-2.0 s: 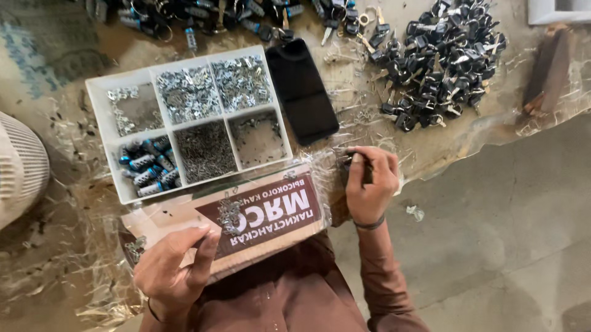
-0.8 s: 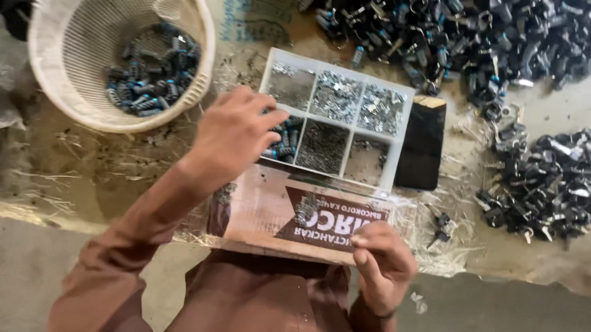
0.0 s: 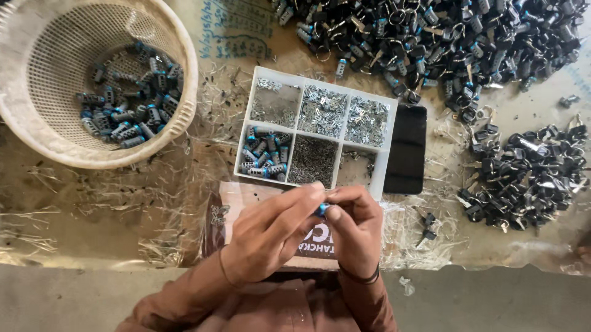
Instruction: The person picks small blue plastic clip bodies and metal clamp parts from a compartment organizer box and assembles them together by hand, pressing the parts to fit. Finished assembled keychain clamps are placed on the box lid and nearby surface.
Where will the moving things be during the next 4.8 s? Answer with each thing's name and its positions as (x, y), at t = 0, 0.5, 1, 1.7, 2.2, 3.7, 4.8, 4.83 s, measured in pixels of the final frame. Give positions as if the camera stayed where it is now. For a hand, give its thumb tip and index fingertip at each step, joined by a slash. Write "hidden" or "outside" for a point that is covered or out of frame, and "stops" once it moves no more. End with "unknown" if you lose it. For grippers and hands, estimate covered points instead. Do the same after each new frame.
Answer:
grey lock cylinder with blue cap: (320, 210) (323, 207) (316, 195) (304, 165) (303, 167) (300, 170) stops
left hand: (316, 217)/(320, 189) (314, 218)/(324, 186) (311, 208)/(307, 182) (301, 182)/(299, 148) (302, 185)/(298, 154) (300, 183)/(296, 154) stops
right hand: (331, 208)/(331, 195) (334, 208)/(332, 197) (325, 203)/(324, 192) (316, 165)/(318, 158) (322, 172)/(329, 166) (314, 168)/(315, 168) (313, 176)/(313, 170) (313, 176)/(313, 170)

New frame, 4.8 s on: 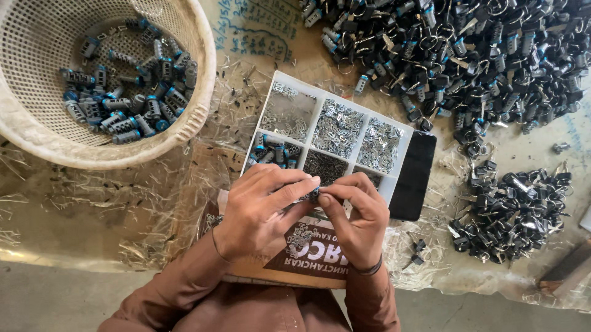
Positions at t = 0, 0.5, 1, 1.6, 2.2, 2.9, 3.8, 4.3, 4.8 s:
right hand: (323, 197)/(325, 191) (323, 197)/(326, 192) (327, 190)/(328, 187) (326, 182)/(338, 173) (332, 191)/(331, 185) (321, 194)/(322, 191) (329, 182)/(335, 175) (322, 199)/(326, 189) (317, 199)/(322, 189)

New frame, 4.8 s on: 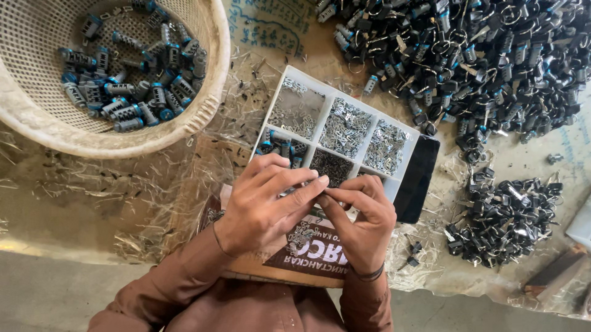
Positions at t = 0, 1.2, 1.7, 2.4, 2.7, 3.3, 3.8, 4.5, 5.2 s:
grey lock cylinder with blue cap: (320, 192) (306, 229) (307, 252) (199, 257) (242, 279) (258, 280) (207, 265) (259, 298) (292, 295)
left hand: (311, 199)/(323, 178) (312, 238)/(313, 217) (314, 254)/(307, 239) (206, 269)/(191, 245) (238, 293)/(241, 270) (251, 291)/(257, 272) (211, 280)/(200, 255) (257, 308)/(257, 284) (285, 306)/(293, 286)
right hand: (321, 199)/(327, 189) (303, 238)/(311, 214) (322, 256)/(329, 237) (250, 282)/(245, 267) (271, 276)/(272, 274) (272, 280)/(269, 279) (227, 260)/(237, 230) (268, 305)/(269, 300) (300, 289)/(306, 285)

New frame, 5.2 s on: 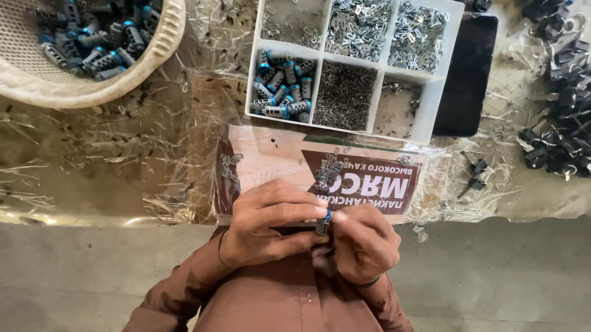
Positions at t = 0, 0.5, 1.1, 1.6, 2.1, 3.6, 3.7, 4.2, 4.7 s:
grey lock cylinder with blue cap: (323, 222) (327, 218) (331, 227) (226, 181) (214, 191) (337, 222) (342, 231) (350, 219) (351, 217)
left hand: (319, 237)/(321, 210) (321, 233)/(325, 205) (327, 235)/(333, 212) (241, 195)/(213, 171) (225, 203)/(198, 178) (331, 230)/(339, 208) (338, 238)/(344, 216) (344, 230)/(352, 203) (343, 227)/(352, 200)
right hand: (336, 221)/(341, 212) (345, 225)/(349, 222) (333, 233)/(338, 214) (273, 221)/(275, 208) (250, 213)/(259, 166) (342, 231)/(348, 213) (345, 233)/(347, 220) (345, 205)/(405, 171) (340, 215)/(398, 168)

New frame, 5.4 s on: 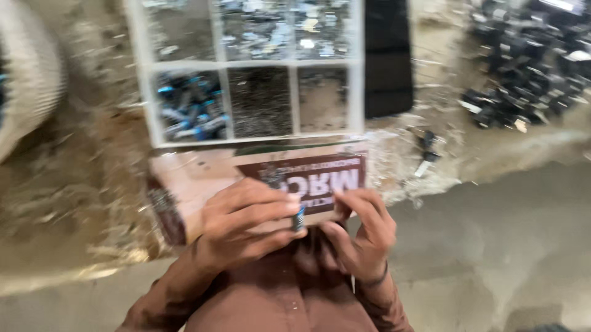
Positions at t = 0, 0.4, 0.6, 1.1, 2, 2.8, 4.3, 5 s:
grey lock cylinder with blue cap: (298, 219) (294, 211) (300, 210) (191, 222) (213, 231) (267, 229) (284, 231) (292, 233)
left hand: (296, 226)/(292, 200) (294, 217)/(288, 205) (296, 217)/(290, 206) (206, 229)/(173, 211) (229, 239)/(195, 217) (272, 241)/(255, 213) (285, 247)/(275, 218) (289, 243)/(288, 220)
right hand: (319, 223)/(338, 189) (299, 216)/(308, 202) (307, 215)/(313, 207) (233, 226)/(235, 218) (307, 198)/(350, 160) (300, 226)/(323, 185) (320, 212)/(323, 211) (311, 228)/(314, 215)

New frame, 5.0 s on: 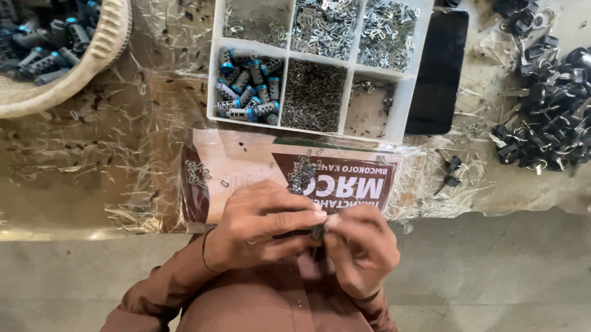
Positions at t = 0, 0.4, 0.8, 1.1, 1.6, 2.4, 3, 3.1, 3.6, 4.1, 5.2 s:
grey lock cylinder with blue cap: (319, 230) (301, 216) (302, 216) (310, 223) (317, 235) (320, 234) (312, 227) (306, 216) (313, 220) (330, 241) (324, 241)
left hand: (311, 240)/(319, 216) (296, 230)/(298, 202) (301, 231)/(300, 202) (306, 236)/(310, 207) (309, 249)/(314, 218) (312, 248)/(317, 220) (307, 239)/(310, 211) (306, 232)/(306, 202) (311, 232)/(314, 203) (322, 252)/(329, 222) (311, 251)/(319, 229)
right hand: (331, 230)/(338, 217) (311, 201)/(332, 170) (316, 227)/(327, 209) (318, 243)/(325, 236) (326, 229)/(330, 224) (325, 239)/(333, 237) (336, 207)/(355, 196) (341, 201)/(373, 185) (318, 227)/(346, 202) (328, 255)/(334, 249) (332, 249)/(341, 224)

